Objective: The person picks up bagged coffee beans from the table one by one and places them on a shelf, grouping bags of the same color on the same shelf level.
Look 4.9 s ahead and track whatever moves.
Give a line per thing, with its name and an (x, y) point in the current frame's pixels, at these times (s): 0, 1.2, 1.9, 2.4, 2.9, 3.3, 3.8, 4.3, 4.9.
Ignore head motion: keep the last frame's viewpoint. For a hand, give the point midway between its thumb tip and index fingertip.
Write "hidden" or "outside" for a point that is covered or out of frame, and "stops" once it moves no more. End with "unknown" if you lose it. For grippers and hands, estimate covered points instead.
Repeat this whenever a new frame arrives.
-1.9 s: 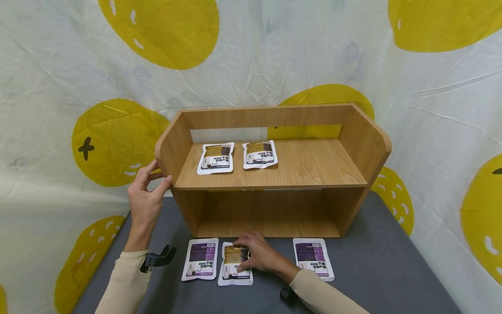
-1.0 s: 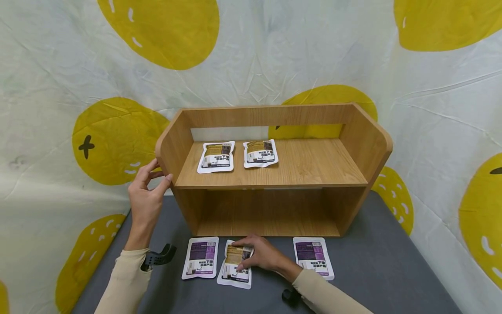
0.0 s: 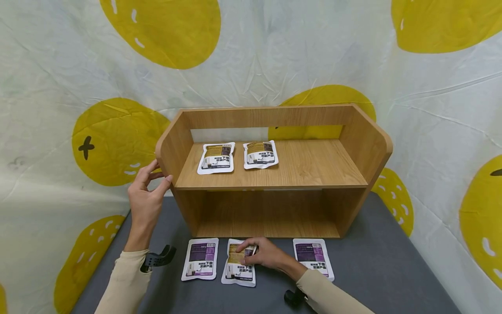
yellow and white coffee bag: (239, 263) (247, 249) (256, 230) (265, 214) (280, 194) (292, 177) (302, 164) (304, 157) (304, 154)
right hand: (243, 259) (250, 237) (260, 219) (272, 203) (288, 181) (301, 164) (312, 151) (316, 146) (315, 146)

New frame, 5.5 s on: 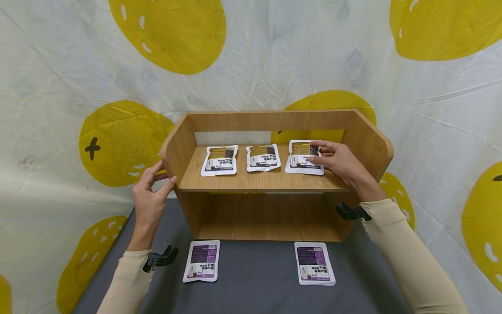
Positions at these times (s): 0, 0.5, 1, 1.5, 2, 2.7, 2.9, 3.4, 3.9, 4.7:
purple and white coffee bag: (315, 263) (315, 263) (315, 263) (315, 263) (315, 263) (315, 263) (315, 263) (315, 263) (312, 264) (296, 266)
right hand: (315, 150) (320, 152) (313, 167) (307, 206) (309, 225) (315, 238) (314, 240) (319, 246) (317, 251) (301, 258)

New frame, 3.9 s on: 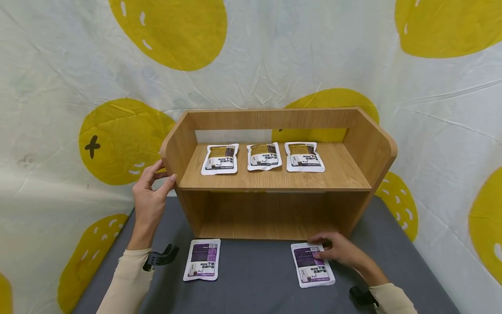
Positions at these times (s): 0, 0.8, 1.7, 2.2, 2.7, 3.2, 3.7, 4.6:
purple and white coffee bag: (312, 264) (296, 266) (291, 264) (287, 262) (282, 259) (273, 250) (262, 242) (242, 225)
right hand: (317, 250) (302, 257) (295, 255) (293, 258) (290, 253) (283, 248) (273, 242) (254, 229)

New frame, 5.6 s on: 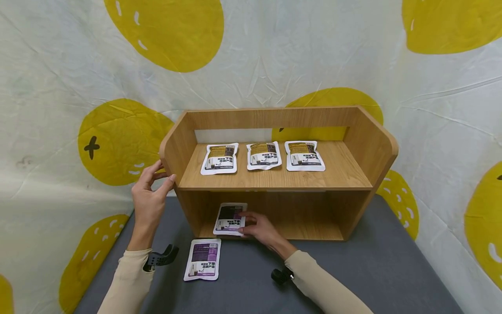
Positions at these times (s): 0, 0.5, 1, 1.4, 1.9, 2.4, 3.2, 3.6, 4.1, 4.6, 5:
right hand: (243, 224) (239, 222) (239, 225) (240, 229) (241, 229) (234, 244) (217, 250) (214, 255) (215, 252) (222, 262) (220, 266)

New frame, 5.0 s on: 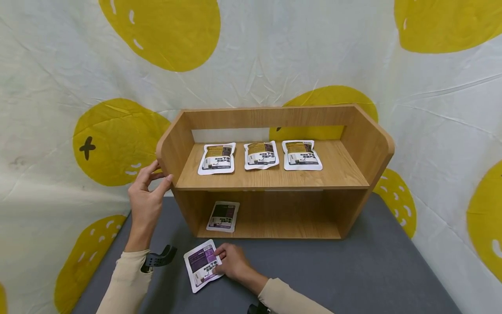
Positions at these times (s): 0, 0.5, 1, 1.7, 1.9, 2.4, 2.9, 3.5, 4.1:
purple and white coffee bag: (204, 265) (205, 267) (214, 257) (233, 248) (240, 243) (252, 233) (260, 225) (259, 222) (259, 218)
right hand: (218, 266) (218, 272) (230, 265) (250, 261) (257, 257) (268, 245) (274, 238) (277, 234) (276, 230)

